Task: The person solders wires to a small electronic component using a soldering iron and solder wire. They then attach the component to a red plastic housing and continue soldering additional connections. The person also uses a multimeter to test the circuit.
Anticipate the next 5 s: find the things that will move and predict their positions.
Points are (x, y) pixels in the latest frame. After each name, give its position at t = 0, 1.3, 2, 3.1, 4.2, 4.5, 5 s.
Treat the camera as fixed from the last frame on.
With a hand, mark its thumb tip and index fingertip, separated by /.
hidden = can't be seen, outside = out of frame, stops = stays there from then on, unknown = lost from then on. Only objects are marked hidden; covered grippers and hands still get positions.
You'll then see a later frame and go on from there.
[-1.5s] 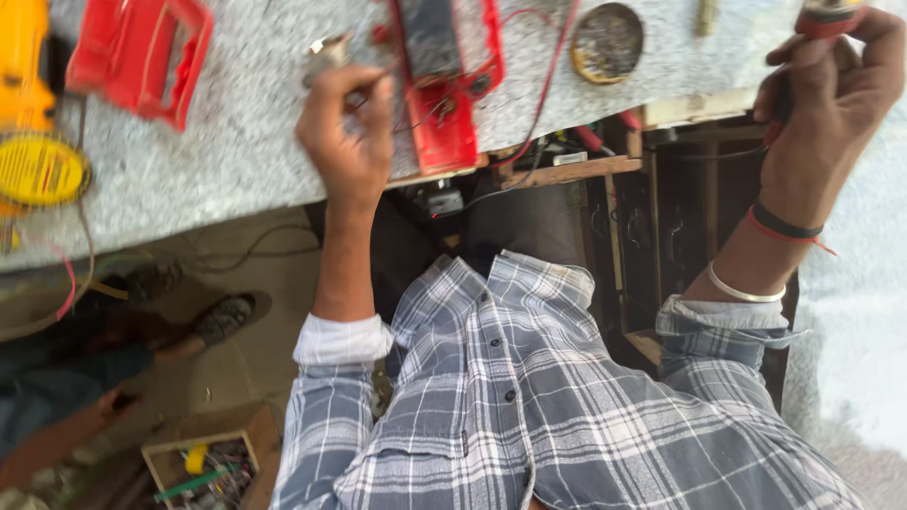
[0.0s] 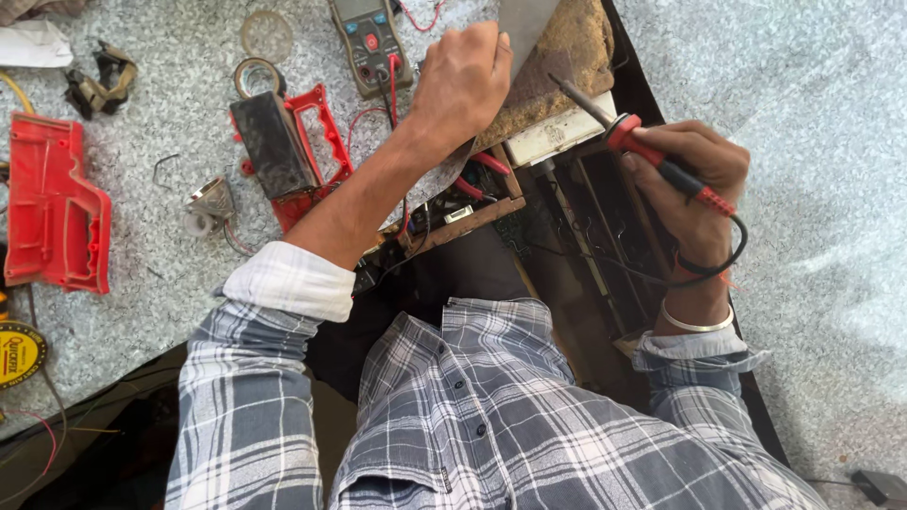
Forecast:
red soldering iron: (626, 135) (604, 135) (556, 129) (499, 125) (448, 132) stops
white solder wire spool: (200, 222) (200, 222) hidden (191, 220) (242, 233) (253, 235) (250, 235)
flat grey scraper blade: (526, 25) outside hidden hidden hidden hidden hidden
left hand: (506, 35)/(491, 61) (523, 39)/(507, 53) (243, 198)/(209, 187) (172, 225)/(169, 233) (278, 228)/(234, 216) (295, 235)/(250, 218) (298, 232)/(253, 215)
right hand: (629, 156)/(640, 134) (626, 142)/(625, 134) (585, 111)/(561, 138) (537, 107)/(506, 132) (479, 104)/(457, 139) (486, 100)/(459, 134) (486, 98)/(458, 130)

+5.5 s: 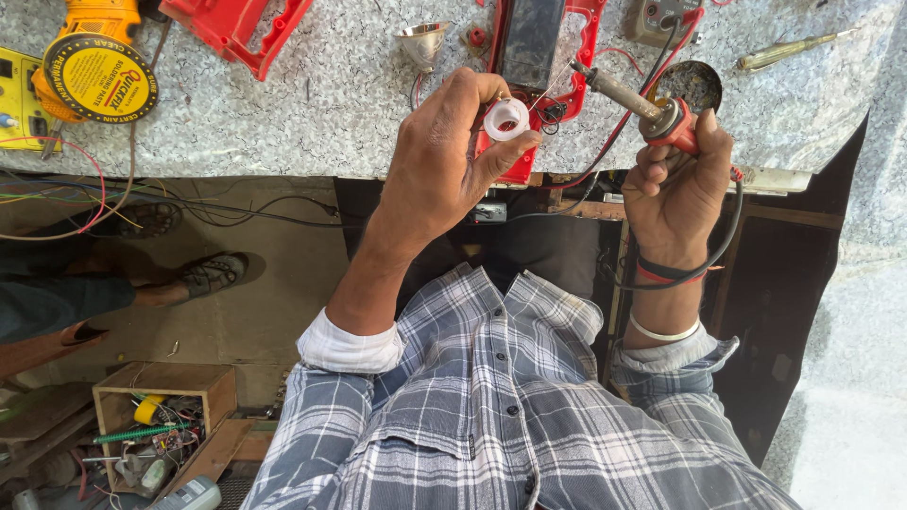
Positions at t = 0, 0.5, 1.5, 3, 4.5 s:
red soldering iron: (667, 123) (679, 125) (678, 139) (618, 187) (610, 188)
white solder wire spool: (506, 119) (394, 73) (317, 38) (317, 38) hidden
left hand: (540, 143)/(503, 100) (436, 90)/(389, 57) (472, 92)/(467, 76) (502, 101)/(489, 89) (501, 97)/(491, 85)
right hand: (723, 119)/(676, 136) (731, 122)/(687, 136) (729, 139)/(692, 142) (611, 226)/(640, 191) (612, 220)/(627, 192)

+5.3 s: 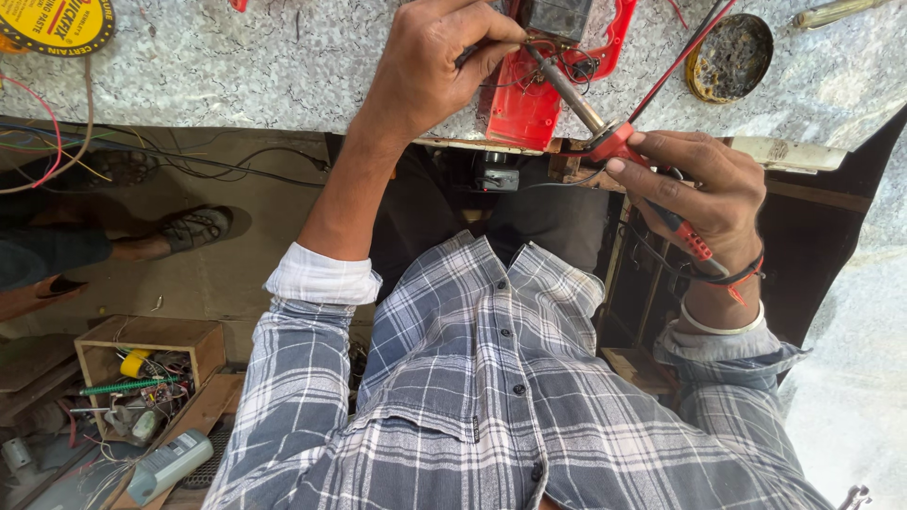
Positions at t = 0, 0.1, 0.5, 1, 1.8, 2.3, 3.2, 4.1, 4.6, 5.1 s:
red soldering iron: (612, 143) (611, 143) (607, 141) (604, 139) (623, 143) (861, 108) outside stops
small switch board with red knob: outside outside outside outside outside outside outside outside outside (442, 1)
thin red wire: (530, 41) (529, 42) (530, 42) (529, 41) (531, 40) (532, 39) (533, 39) (502, 49) hidden hidden
left hand: (520, 45)/(514, 38) (519, 46)/(511, 38) (520, 47)/(511, 40) (522, 46)/(512, 41) (518, 44)/(511, 39) (514, 45)/(510, 32) (512, 43)/(509, 34) (466, 99)/(438, 30) outside unknown
right hand: (612, 176)/(610, 170) (611, 176)/(608, 170) (611, 174)/(609, 167) (614, 175)/(611, 163) (632, 177)/(636, 171) (805, 149)/(862, 129) outside (604, 96)/(607, 70) (595, 71)/(605, 40) (628, 91)/(640, 62)

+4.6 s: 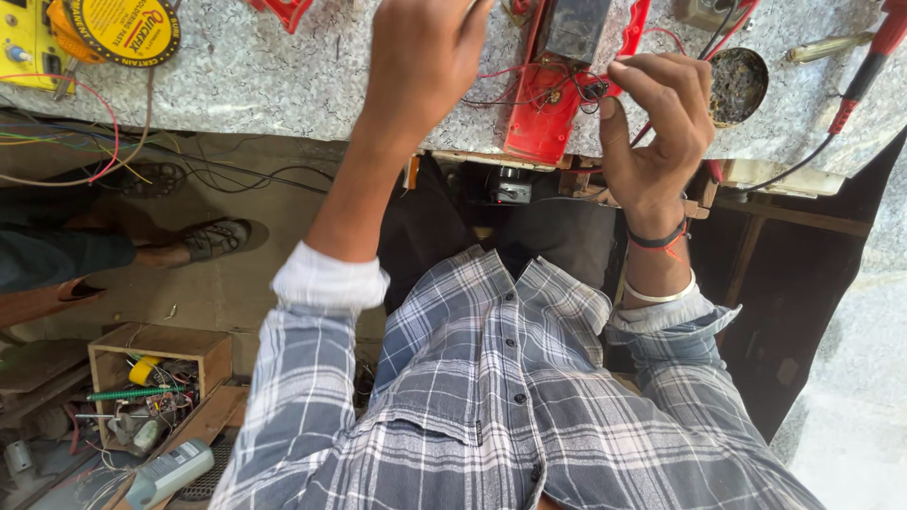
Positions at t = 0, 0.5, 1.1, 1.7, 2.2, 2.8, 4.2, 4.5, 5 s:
small switch board with red knob: (519, 7) (466, 33) (408, 62) (481, 84) (574, 120) (565, 107) (595, 103) (583, 113) (568, 116)
right hand: (603, 96)/(612, 69) (634, 116)/(644, 89) (494, 108)/(503, 67) (560, 120)/(566, 107) (612, 118)/(608, 115) (606, 122)/(614, 120) (609, 108)/(609, 113) (598, 113)/(601, 120) (585, 115)/(596, 106)

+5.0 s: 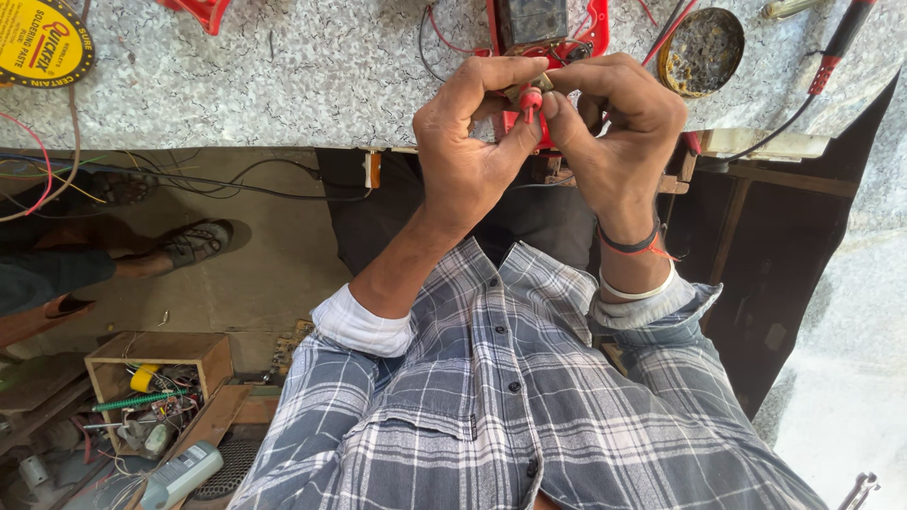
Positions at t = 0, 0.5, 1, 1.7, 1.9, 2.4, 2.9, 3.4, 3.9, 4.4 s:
red soldering iron: (855, 14) (855, 14) (855, 14) (824, 38) (839, 45) (850, 123) (839, 115) (815, 145) (680, 158) (672, 155)
small switch board with red knob: (531, 95) (537, 98) (488, 70) (487, 63) (491, 63) (500, 72) (499, 72) (510, 75) (521, 83) (522, 82)
left hand: (545, 104)/(535, 63) (547, 106)/(536, 70) (505, 82)/(492, 51) (497, 75)/(487, 48) (500, 72)/(490, 46) (508, 80)/(501, 55) (507, 83)/(497, 57) (519, 86)/(510, 58) (530, 97)/(516, 72) (530, 94)/(522, 70)
right hand: (548, 94)/(559, 83) (552, 87)/(556, 94) (842, 58)/(868, 20) (841, 64)/(822, 15) (841, 72)/(844, 40) (865, 147)/(857, 129) (855, 137)/(841, 126) (845, 174)/(825, 147) (697, 195)/(713, 180) (692, 190)/(706, 176)

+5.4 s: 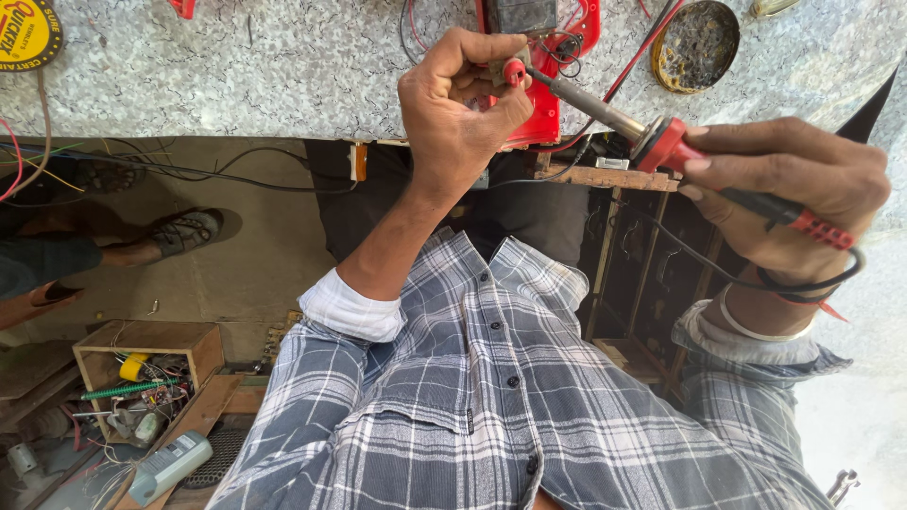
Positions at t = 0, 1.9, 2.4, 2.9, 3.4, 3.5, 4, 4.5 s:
red soldering iron: (659, 146) outside stops
silver LED reflector cup: outside outside outside (456, 87) (496, 102) (499, 100) (501, 109) (516, 119)
small switch board with red knob: (514, 68) (537, 72) (537, 72) (544, 74) (553, 84) (556, 85) (562, 89) (564, 80)
left hand: (525, 82)/(518, 50) (425, 29)/outside (445, 20)/(426, 21) (508, 76)/outside (556, 108)/(531, 1) (556, 115)/(529, 6) (557, 116)/(535, 37) (557, 116)/(548, 40)
right hand: (678, 187)/(694, 161) (900, 61)/outside (554, 96)/(567, 62) (549, 89)/(563, 58) (549, 95)/(564, 58) (550, 101)/(563, 63) (589, 81)/(575, 60) (578, 78)/(579, 69)

